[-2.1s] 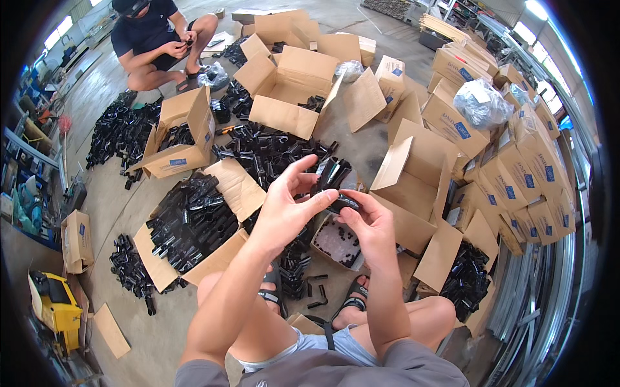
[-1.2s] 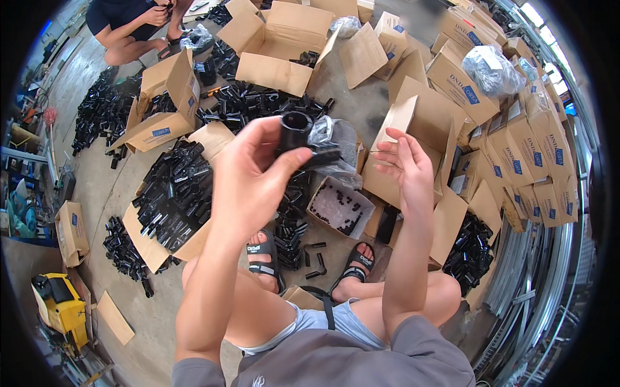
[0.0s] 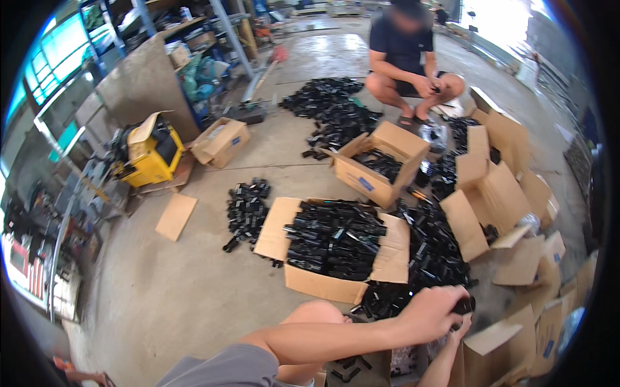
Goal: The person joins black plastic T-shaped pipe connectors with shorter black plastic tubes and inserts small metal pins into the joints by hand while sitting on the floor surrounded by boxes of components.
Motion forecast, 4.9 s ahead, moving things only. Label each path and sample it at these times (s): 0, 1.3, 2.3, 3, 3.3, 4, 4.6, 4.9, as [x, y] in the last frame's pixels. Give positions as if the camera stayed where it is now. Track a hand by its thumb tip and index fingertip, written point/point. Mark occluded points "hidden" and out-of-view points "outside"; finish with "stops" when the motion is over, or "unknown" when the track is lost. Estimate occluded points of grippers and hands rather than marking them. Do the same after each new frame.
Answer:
black pipe connector: [463, 307] [472, 318] [472, 340] [459, 343] [444, 348] [456, 327] [463, 325] [462, 319]
left hand: [458, 317]/[464, 296] [470, 307]/[469, 309] [473, 344]/[481, 324] [455, 359]/[466, 339] [450, 342]/[450, 337] [457, 318]/[456, 311] [461, 317]/[458, 307] [460, 311]/[457, 301]
right hand: [463, 310]/[462, 312] [468, 338]/[474, 335] [466, 356]/[472, 346] [457, 350]/[455, 344] [454, 346]/[453, 339] [396, 353]/[402, 353] [396, 342]/[403, 337] [390, 340]/[396, 341]

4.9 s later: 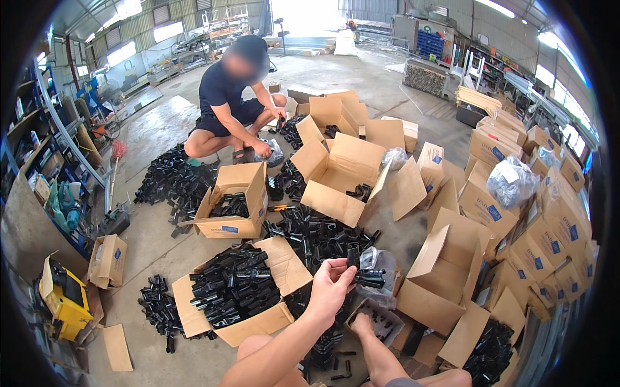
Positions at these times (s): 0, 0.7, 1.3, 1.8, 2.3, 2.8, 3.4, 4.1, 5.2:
black pipe connector: [363, 271] [361, 269] [359, 264] [356, 266] [358, 256] [363, 260] [363, 259] [365, 261] [376, 265]
small black nut: hidden hidden [406, 263] [363, 266] hidden hidden hidden hidden hidden
left hand: [354, 268]/[348, 262] [354, 267]/[347, 260] [353, 265]/[346, 257] [357, 270]/[351, 258] [356, 269]/[349, 258] [363, 273]/[357, 260] [361, 273]/[356, 259] [363, 275]/[358, 261] [364, 279]/[363, 268]
right hand: [351, 323]/[357, 320] [366, 310]/[364, 307] [402, 267]/[407, 259] [367, 270]/[369, 264] [365, 270]/[371, 265] [372, 271]/[377, 267] [370, 274]/[374, 269] [373, 272]/[376, 266] [381, 282]/[387, 279]

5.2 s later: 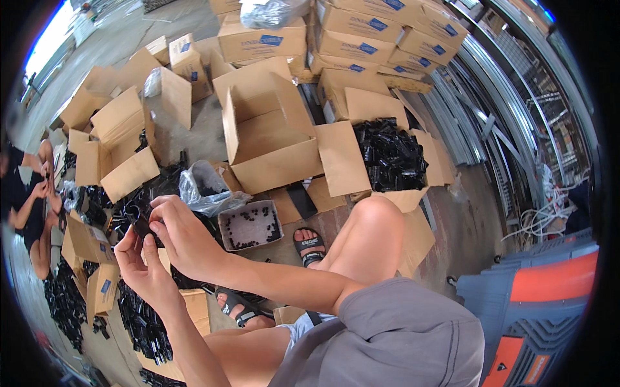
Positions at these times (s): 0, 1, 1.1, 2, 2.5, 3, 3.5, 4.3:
black pipe connector: [139, 218] [364, 179] [399, 163] hidden hidden hidden hidden hidden
black pipe connector: hidden hidden hidden [282, 283] [282, 283] [278, 266] [272, 262] [260, 257]
left hand: [148, 238]/[138, 230] [361, 187]/[341, 138] [343, 193]/[328, 144] [188, 261]/[191, 271] [243, 282]/[231, 279] [249, 286]/[242, 284] [252, 288]/[243, 287] [222, 273]/[223, 277]
right hand: [158, 226]/[158, 217] [381, 168]/[357, 166] [411, 151]/[395, 153] [409, 115]/[401, 116] [277, 268]/[281, 264] [287, 269]/[288, 264] [279, 267]/[283, 257] [264, 262]/[268, 252]

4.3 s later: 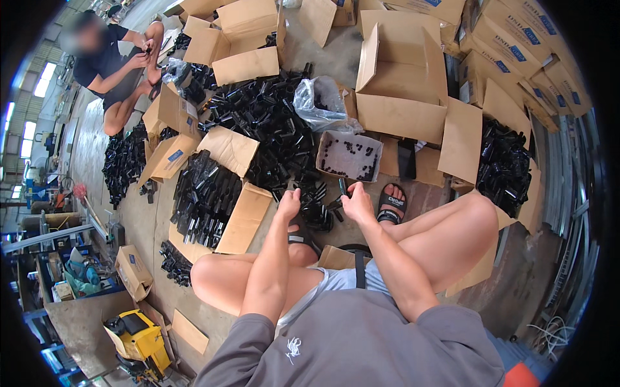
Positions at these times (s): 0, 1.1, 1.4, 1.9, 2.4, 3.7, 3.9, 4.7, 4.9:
black pipe connector: [345, 189] [317, 181] [305, 174] [287, 167] [282, 144] [248, 140] [250, 137] [232, 142] [216, 129]
black connector half: [295, 187] [295, 181] [292, 186] [269, 174] [273, 145] hidden hidden hidden hidden
left hand: [298, 187]/[296, 192] [304, 192]/[299, 180] [294, 196]/[295, 182] [268, 185]/[272, 166] [278, 156]/[274, 136] [283, 158]/[271, 142] [280, 154]/[272, 142] [269, 150]/[257, 135] [257, 135]/[244, 116]
right hand: [344, 196]/[353, 189] [324, 187]/[324, 176] [315, 183]/[311, 167] [294, 173]/[289, 154] [304, 142]/[300, 133] [332, 110]/[332, 107] [334, 111]/[335, 108] [329, 96]/[327, 87] [329, 75]/[326, 70]

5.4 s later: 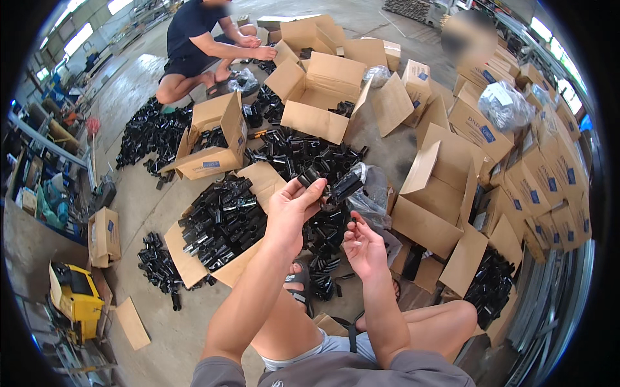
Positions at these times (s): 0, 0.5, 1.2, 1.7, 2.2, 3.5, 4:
black pipe connector: [329, 187] [330, 186] [342, 191] [360, 201] [362, 204] [335, 210] [338, 205]
small metal pin: [354, 220] [350, 195] hidden hidden hidden hidden hidden
left hand: [319, 184]/[320, 180] [310, 179]/[318, 179] [331, 188]/[327, 177] [355, 206]/[346, 181] [359, 212]/[350, 185] [324, 198]/[331, 200] [327, 199]/[329, 194]
right hand: [361, 224]/[356, 212] [350, 202]/[355, 192] [362, 200]/[360, 196] [379, 210]/[373, 202] [376, 213]/[375, 203] [403, 222]/[400, 222] [378, 237]/[375, 242]

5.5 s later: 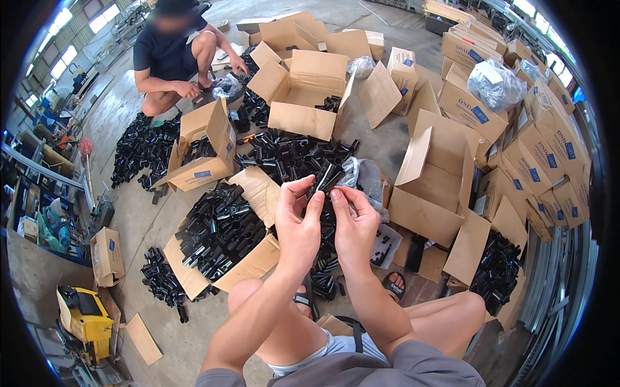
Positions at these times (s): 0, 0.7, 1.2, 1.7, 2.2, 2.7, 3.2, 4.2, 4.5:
black pipe connector: [325, 183] [326, 184] [328, 182] [327, 180] [336, 180] [346, 188] [355, 190] [310, 194] [322, 218]
left hand: [321, 195]/[314, 181] [323, 195]/[316, 179] [323, 193]/[316, 178] [323, 193]/[315, 177] [330, 194]/[324, 177] [335, 199]/[330, 183] [352, 217]/[344, 201] [299, 215]/[292, 194] [316, 226]/[315, 207]
right hand: [336, 193]/[334, 190] [335, 193]/[338, 190] [335, 194]/[338, 191] [332, 192]/[337, 186] [345, 187]/[339, 178] [346, 197]/[345, 188] [366, 184]/[366, 180] [377, 175]/[376, 176] [361, 189]/[360, 185]

